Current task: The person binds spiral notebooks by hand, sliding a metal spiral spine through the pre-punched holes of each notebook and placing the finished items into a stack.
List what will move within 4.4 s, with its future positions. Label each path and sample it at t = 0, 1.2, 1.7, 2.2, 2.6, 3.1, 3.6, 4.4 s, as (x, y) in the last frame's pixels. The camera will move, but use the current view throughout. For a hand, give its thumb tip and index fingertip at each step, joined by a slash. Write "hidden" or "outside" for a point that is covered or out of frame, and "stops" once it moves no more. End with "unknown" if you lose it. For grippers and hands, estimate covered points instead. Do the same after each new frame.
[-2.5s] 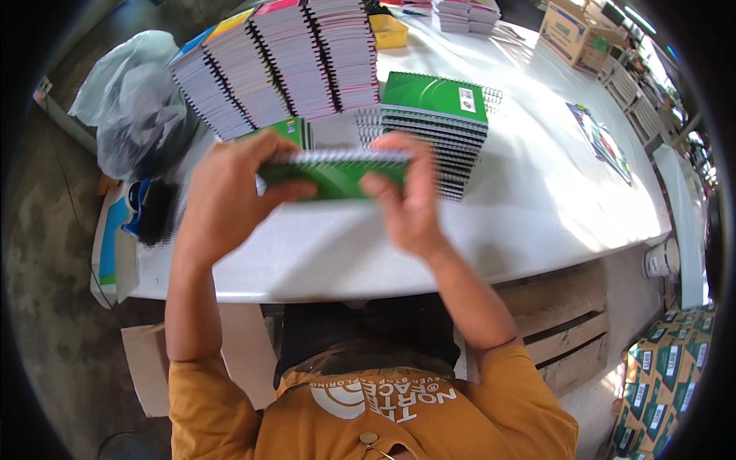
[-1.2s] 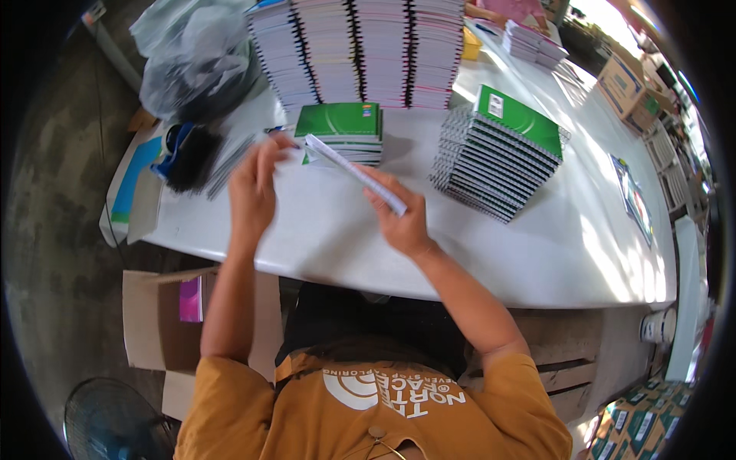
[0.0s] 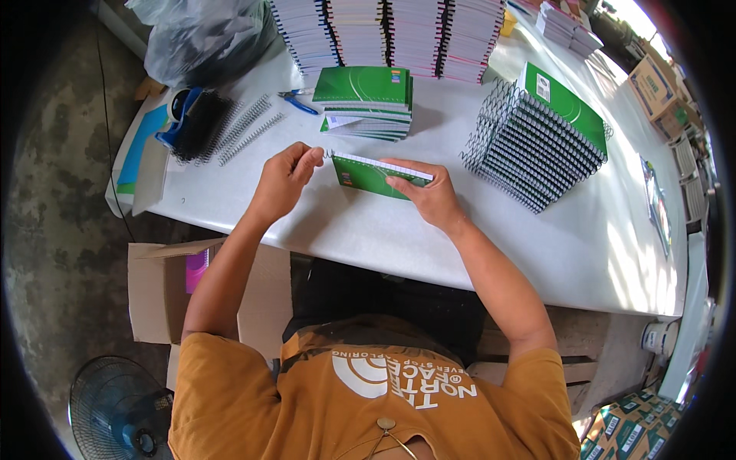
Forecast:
green notebook: (374, 176) (355, 203) (351, 216) (383, 213) (377, 211) (390, 202) (543, 121) (570, 102)
metal spiral coil: (325, 154) (275, 179) (320, 204) (313, 184) (308, 183) (310, 181) (561, 93) (579, 91)
left hand: (320, 155)/(317, 168) (349, 222)/(306, 158) (351, 220)/(287, 169) (387, 279)/(367, 211) (402, 249)/(370, 172) (392, 209)/(401, 195) (492, 114)/(486, 12) (502, 45)/(486, 38)
right hand: (389, 181)/(381, 163) (374, 206)/(363, 187) (369, 225)/(352, 207) (371, 216)/(361, 182) (369, 219)/(369, 172) (379, 208)/(380, 160) (574, 151)/(595, 124) (610, 143)/(611, 131)

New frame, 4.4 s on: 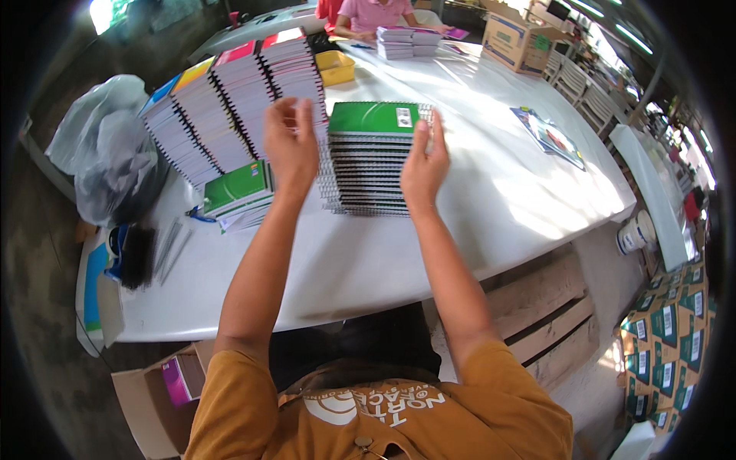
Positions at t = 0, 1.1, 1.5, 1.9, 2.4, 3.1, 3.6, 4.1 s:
green notebook: (236, 186) (272, 244) (273, 247) (271, 248) (269, 259) (259, 290) (279, 289) (252, 280)
metal spiral coil: hidden (169, 246) (233, 265) (226, 251) (224, 258) (230, 289) (219, 287) (249, 274)
left hand: (307, 108)/(298, 109) (188, 245)/(180, 239) (243, 265)/(239, 261) (223, 240)/(231, 266) (233, 265)/(229, 243) (266, 296)/(205, 267) (307, 329)/(256, 282) (322, 326)/(269, 274)
right hand: (424, 125)/(429, 112) (281, 240)/(270, 226) (279, 247)/(268, 232) (280, 248)/(267, 236) (280, 257)/(268, 246) (274, 288)/(257, 278) (280, 288)/(254, 260) (275, 291)/(259, 258)

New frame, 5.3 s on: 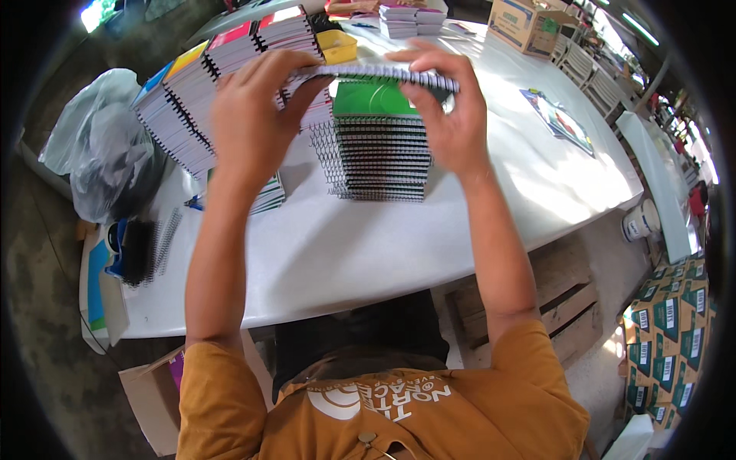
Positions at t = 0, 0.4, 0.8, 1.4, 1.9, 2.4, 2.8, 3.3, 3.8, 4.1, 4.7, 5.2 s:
green notebook: (368, 78) (389, 96) stops
green notebook: (242, 171) (242, 171) (262, 181) (301, 235) (289, 244) (291, 248) (288, 252) (288, 290) (288, 282) (288, 284) (308, 271) (322, 244)
metal spiral coil: (370, 72) (384, 114) stops
metal spiral coil: hidden hidden (171, 232) (180, 227) (246, 255) (227, 280) (238, 247) (221, 272) (258, 272) (263, 274) (242, 266) (254, 234)
left hand: (325, 98)/(315, 75) (339, 98)/(329, 99) (253, 212)/(252, 200) (178, 234)/(173, 231) (240, 252)/(248, 264) (240, 243)/(240, 247) (262, 258)/(235, 221) (309, 336)/(263, 293) (325, 341)/(284, 286) (333, 348)/(303, 290) (307, 278)/(310, 263) (340, 253)/(336, 234)
right hand: (404, 100)/(411, 78) (432, 106)/(440, 88) (317, 245)/(317, 195) (306, 237)/(293, 217) (302, 248)/(291, 235) (303, 250)/(292, 238) (302, 255)/(287, 243) (297, 290)/(282, 276) (306, 297)/(286, 273) (301, 292)/(285, 259) (300, 283)/(297, 240) (328, 254)/(333, 200)

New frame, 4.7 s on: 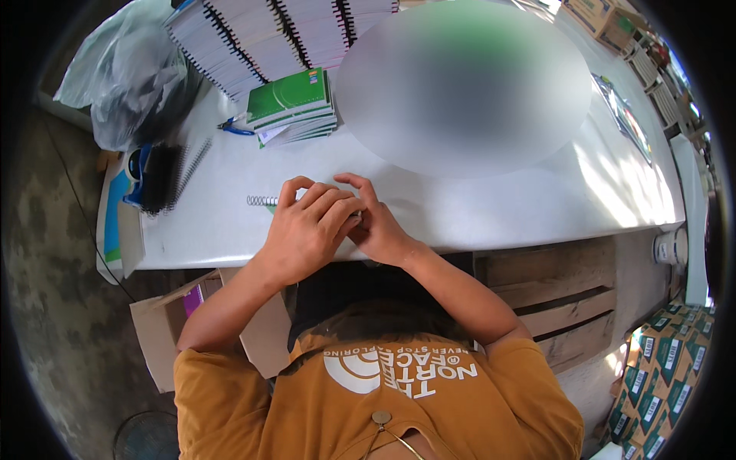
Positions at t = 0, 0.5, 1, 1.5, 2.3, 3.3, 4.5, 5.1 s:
green notebook: (351, 214) (376, 186) (408, 172) (405, 112) (476, 31) (476, 31) (476, 31) hidden
green notebook: (286, 94) (286, 94) (286, 94) (286, 94) (286, 94) (329, 170) (322, 180) (314, 215)
metal spiral coil: (274, 201) (295, 164) (383, 136) (401, 79) (480, 14) (480, 14) (480, 14) hidden
metal spiral coil: hidden hidden hidden hidden hidden (193, 157) (255, 186) (267, 205)
metal spiral coil: hidden hidden hidden hidden hidden (207, 153) (215, 166) (215, 166)
left hand: (349, 221)/(356, 205) (399, 199)/(400, 176) (431, 144)/(435, 127) (381, 88)/(340, 39) (389, 30)/(369, 12) (192, 160)/(186, 156) (272, 184)/(265, 179) (317, 240)/(253, 194)
right hand: (338, 226)/(341, 177) (380, 198)/(397, 136) (411, 163)/(447, 92) (447, 109)/(489, 53) (543, 61)/(555, 53) (339, 175)/(328, 155) (335, 185)/(322, 169) (325, 214)/(309, 199)

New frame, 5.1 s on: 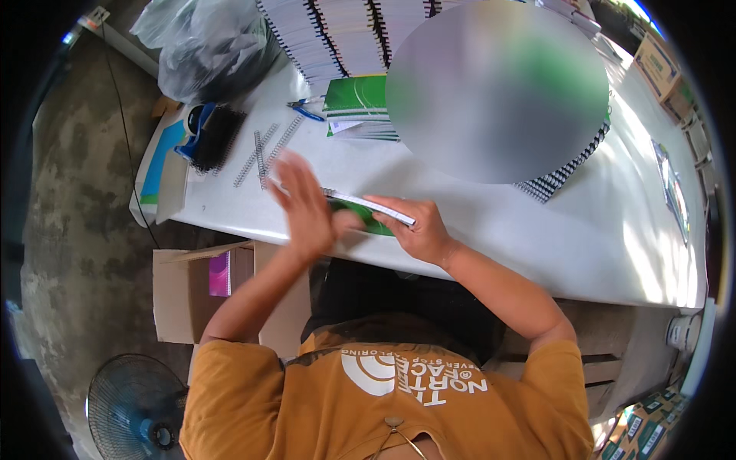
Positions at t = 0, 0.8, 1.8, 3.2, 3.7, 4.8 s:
green notebook: (370, 214) (383, 220) (409, 199) (563, 76) stops
green notebook: (357, 93) (357, 93) (357, 93) (399, 157) (392, 178) (389, 176)
metal spiral coil: (325, 192) (361, 210) (324, 186) (555, 92) stops
metal spiral coil: (260, 159) (260, 159) (260, 159) (260, 159) (261, 146) (339, 159)
left hand: (366, 238)/(315, 177) (401, 261)/(364, 189) (409, 202)/(413, 194) (365, 162)/(374, 157) (256, 120)/(258, 119) (335, 150)/(331, 174)
right hand: (381, 216)/(370, 197) (379, 227)/(367, 194) (391, 204)/(396, 162) (388, 212)/(388, 159) (403, 178)/(395, 155) (401, 182)/(391, 162)

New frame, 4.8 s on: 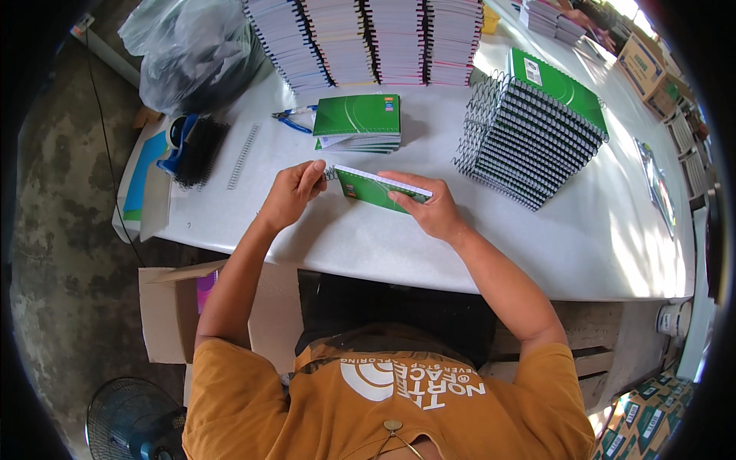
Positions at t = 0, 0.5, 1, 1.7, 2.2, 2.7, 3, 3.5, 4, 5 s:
green notebook: (379, 190) (374, 189) (356, 228) (365, 241) (377, 241) (360, 214) (380, 221) (444, 156) (565, 91) (558, 85)
green notebook: (357, 114) (357, 114) (357, 114) (357, 114) (357, 114) (357, 114) (357, 114) (357, 114) (357, 114) (383, 168)
metal spiral coil: (328, 174) (313, 167) (304, 213) (329, 228) (288, 215) (332, 200) (316, 200) (464, 123) (578, 80) (566, 69)
left hand: (323, 164)/(319, 189) (333, 175)/(331, 159) (338, 230)/(270, 174) (359, 260)/(298, 204) (395, 272)/(353, 207) (405, 258)/(396, 210) (396, 227)/(404, 213) (414, 147)/(381, 55) (567, 100)/(561, 67) (315, 151)/(320, 139)
right hand: (392, 196)/(382, 175) (388, 199)/(379, 179) (371, 232)/(359, 214) (369, 247)/(358, 229) (371, 245)/(361, 210) (380, 227)/(382, 181) (380, 224)/(384, 182) (487, 168)/(509, 139) (611, 127)/(612, 114) (394, 190)/(388, 162)

